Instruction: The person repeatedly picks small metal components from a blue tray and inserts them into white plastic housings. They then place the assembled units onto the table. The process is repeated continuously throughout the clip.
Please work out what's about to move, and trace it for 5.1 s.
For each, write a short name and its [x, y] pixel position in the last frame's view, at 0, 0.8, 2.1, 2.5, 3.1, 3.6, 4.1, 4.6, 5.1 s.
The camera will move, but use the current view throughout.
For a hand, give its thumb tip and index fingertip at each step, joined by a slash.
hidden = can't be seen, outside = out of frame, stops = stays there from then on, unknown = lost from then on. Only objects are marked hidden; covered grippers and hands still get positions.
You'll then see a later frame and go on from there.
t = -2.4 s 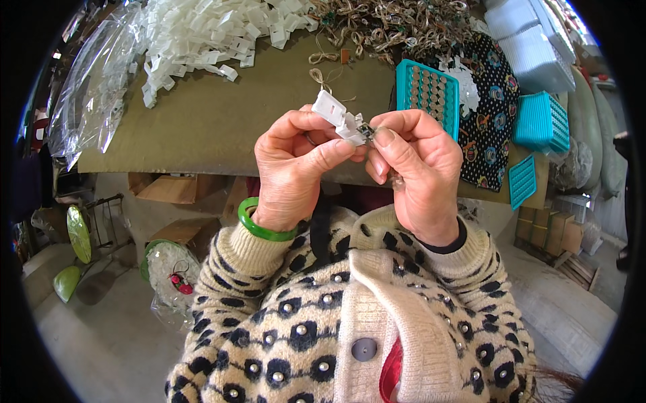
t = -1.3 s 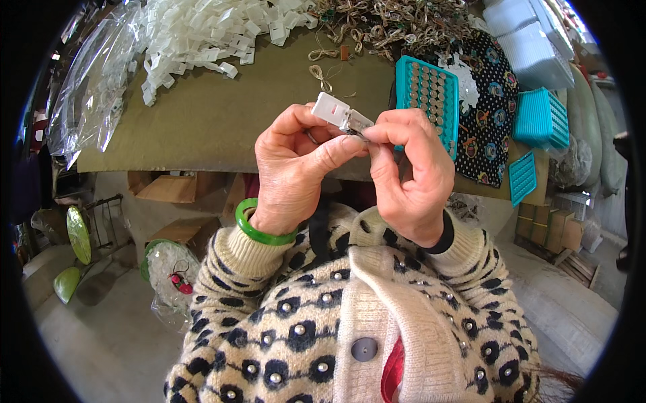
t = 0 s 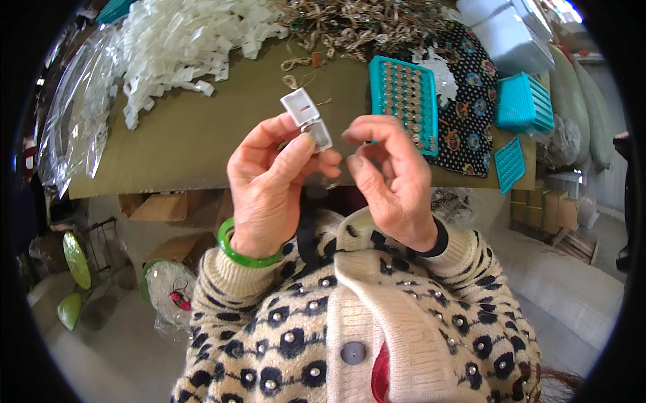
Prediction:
white hinged plastic housing: [308, 120] [353, 139] [365, 105] [373, 113] [375, 124] [373, 111] [374, 114] [377, 121] [381, 129]
small circuit board with coiled LED wire: [329, 183] [362, 172] [352, 161] [369, 130] [370, 137] [370, 150] [371, 171] [369, 182] [379, 181]
button cell battery: hidden hidden [412, 88] [377, 126] [378, 137] [376, 120] [376, 124] hidden hidden
button cell battery: hidden hidden hidden hidden hidden [405, 92] [389, 115] [379, 139] [381, 142]
left hand: [301, 139]/[308, 118] [354, 151]/[354, 129] [364, 129]/[360, 107] [372, 139]/[366, 117] [373, 145]/[368, 129] [357, 121]/[366, 107] [358, 131]/[365, 112] [360, 142]/[366, 125] [368, 151]/[367, 130]
right hand: [353, 157]/[354, 136] [425, 76]/[427, 75] [417, 82]/[420, 77] [389, 129]/[386, 118] [395, 137]/[395, 131] [415, 91]/[416, 88] [394, 117]/[402, 108] [386, 138]/[392, 130] [386, 141]/[375, 109]

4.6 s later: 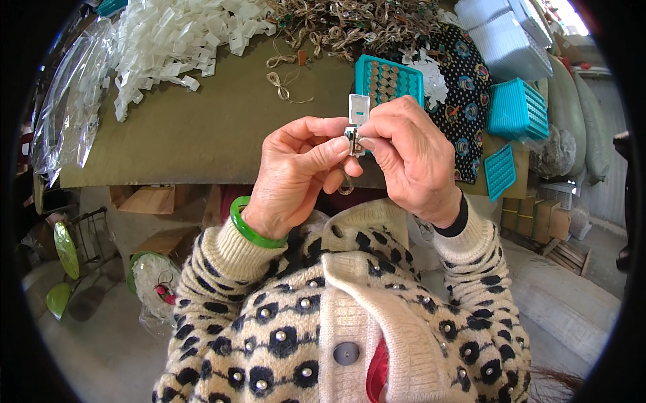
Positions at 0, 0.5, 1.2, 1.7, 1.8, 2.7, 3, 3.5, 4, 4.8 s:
white hinged plastic housing: [357, 121] [360, 129] [359, 138] [352, 150] [352, 151] [338, 138] [348, 142] [348, 151] [347, 152] [340, 149]
thin plastic pull tab: hidden hidden hidden hidden hidden hidden [430, 131] [360, 148] [357, 147] [347, 143]
left hand: [339, 142]/[346, 124] [346, 151]/[346, 130] [342, 146]/[347, 130] [330, 141]/[339, 134] [329, 142]/[336, 140] [321, 139]/[329, 121] [329, 140]/[342, 120] [326, 143]/[345, 126] [325, 145]/[343, 130] [324, 140]/[341, 131]
right hand: [366, 138]/[371, 130] [364, 141]/[356, 108] [371, 117]/[372, 109] [336, 159]/[342, 127] [337, 156]/[342, 129] [434, 112]/[437, 108] [438, 135]/[438, 132] [369, 149]/[377, 144] [366, 146]/[373, 143] [362, 146]/[360, 142]

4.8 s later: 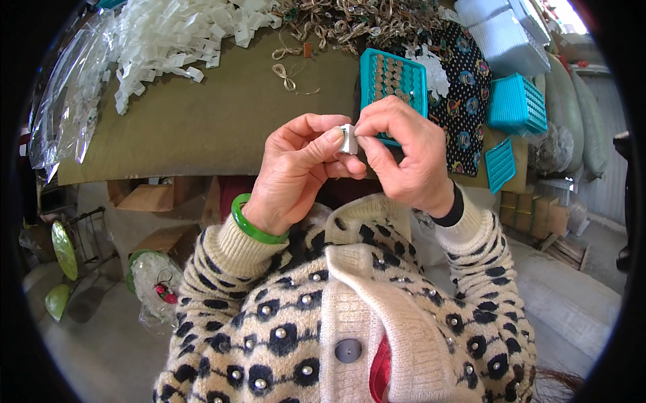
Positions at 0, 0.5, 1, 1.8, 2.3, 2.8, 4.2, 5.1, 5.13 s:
white hinged plastic housing: [347, 139] [329, 133] [299, 123] [281, 118] [282, 125] [291, 130] [289, 140] [306, 163] [305, 162]
small circuit board with coiled LED wire: [285, 76] [285, 76] [286, 69] [325, 134] [345, 120] [339, 120] [335, 119] [334, 138] [335, 140]
thin plastic pull tab: [354, 133] [335, 128] hidden hidden hidden hidden hidden hidden hidden
left hand: [331, 130]/[347, 122] [310, 122]/[325, 111] [284, 112]/[296, 106] [304, 104]/[317, 102] [315, 113]/[319, 104] [315, 116]/[325, 112] [323, 127]/[324, 119] [310, 130]/[317, 136] [311, 136]/[320, 142]
right hand: [369, 136]/[368, 131] [350, 126]/[350, 121] [311, 59]/[307, 57] [351, 127]/[338, 114] [367, 117]/[359, 112] [350, 127]/[353, 119] [344, 123]/[345, 115] [351, 140]/[353, 135] [352, 142]/[354, 138]

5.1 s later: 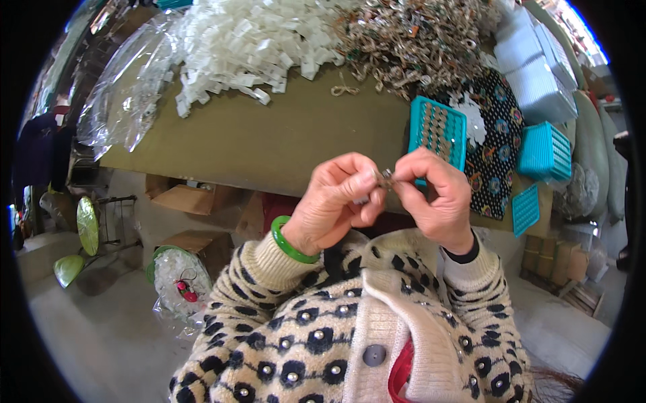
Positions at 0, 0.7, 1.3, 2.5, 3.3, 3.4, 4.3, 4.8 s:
white hinged plastic housing: [359, 194] [343, 173] [330, 157] [349, 156] [348, 174] [348, 173] [323, 156] [350, 180]
white hinged plastic housing: hidden hidden [367, 143] [371, 139] [361, 141] [360, 139] [348, 138] [374, 167]
small circuit board with coiled LED wire: [386, 178] [384, 199] [393, 192] [390, 203] [389, 194] [385, 194] [370, 189] [374, 215]
left hand: [368, 173]/[373, 179] [268, 91]/[254, 88] [351, 159]/[353, 141] [373, 162]/[366, 142] [360, 150]/[357, 150] [360, 149]/[355, 146] [347, 146]/[348, 125] [367, 177]/[374, 167]
right hand: [398, 181]/[401, 178] [382, 189]/[384, 181] [379, 158]/[377, 151] [394, 166]/[391, 158] [388, 165]/[392, 161] [386, 166]/[391, 162] [373, 170]/[377, 169] [469, 158]/[470, 154]

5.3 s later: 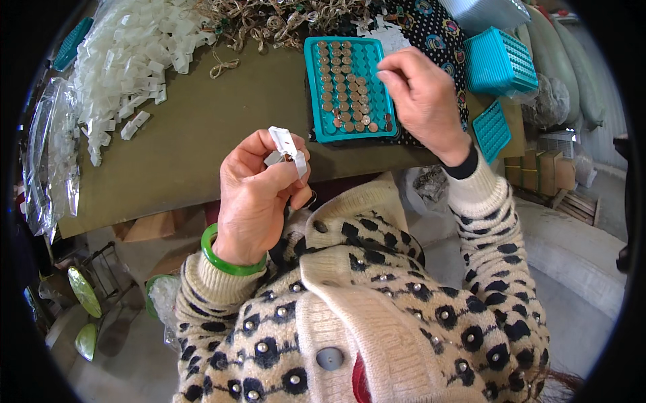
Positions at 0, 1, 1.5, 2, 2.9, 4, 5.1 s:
white hinged plastic housing: [274, 158] [280, 155] [284, 158] [286, 157] [288, 155] [270, 163] [261, 156]
white hinged plastic housing: [289, 151] [318, 122] [323, 127] [325, 125] [325, 123] [313, 133] [293, 143]
small circuit board with coiled LED wire: [309, 195] [323, 181] hidden hidden [326, 189] [296, 192] hidden
button cell battery: hidden hidden [334, 122] [329, 133] [330, 138] hidden hidden
left hand: [295, 167]/[295, 145] [318, 153]/[313, 121] [321, 155]/[317, 128] [322, 153]/[317, 126] [306, 140]/[317, 120] [297, 159]/[299, 136] [273, 148]/[281, 131]
right hand: [380, 78]/[385, 74] [351, 138]/[350, 125] [355, 147]/[338, 125] [342, 135]/[340, 126] [386, 128]/[391, 120] [317, 144]/[321, 122] [298, 149]/[279, 130]

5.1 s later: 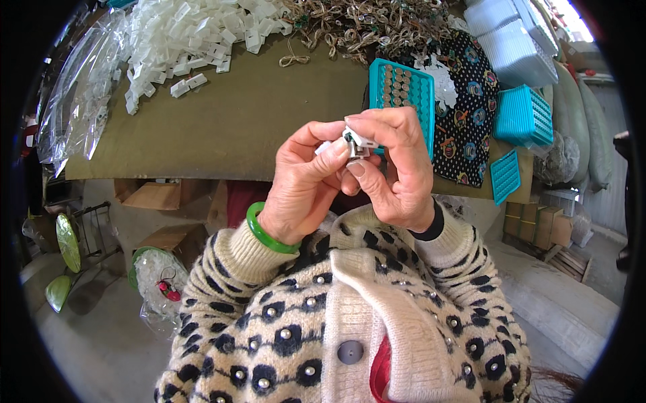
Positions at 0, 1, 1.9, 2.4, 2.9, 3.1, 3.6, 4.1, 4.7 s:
white hinged plastic housing: [357, 144] [342, 141] [345, 142] [346, 143] [347, 143] [345, 142] [352, 144] [366, 156] [359, 154]
thin plastic pull tab: hidden hidden hidden hidden [455, 131] [455, 135] [439, 139] [409, 148] [371, 152]
left hand: [339, 144]/[346, 131] [328, 142]/[330, 125] [330, 141]/[336, 130] [331, 143]/[337, 129] [331, 140]/[338, 128] [331, 142]/[338, 129] [333, 141]/[344, 127] [349, 151]/[360, 137] [340, 148]/[353, 135]
right hand: [359, 151]/[352, 129] [443, 119]/[446, 117] [444, 129]/[448, 125] [458, 140]/[459, 139] [458, 131]/[459, 125] [461, 136]/[460, 131] [459, 132]/[460, 131] [418, 151]/[418, 145] [385, 154]/[385, 152]

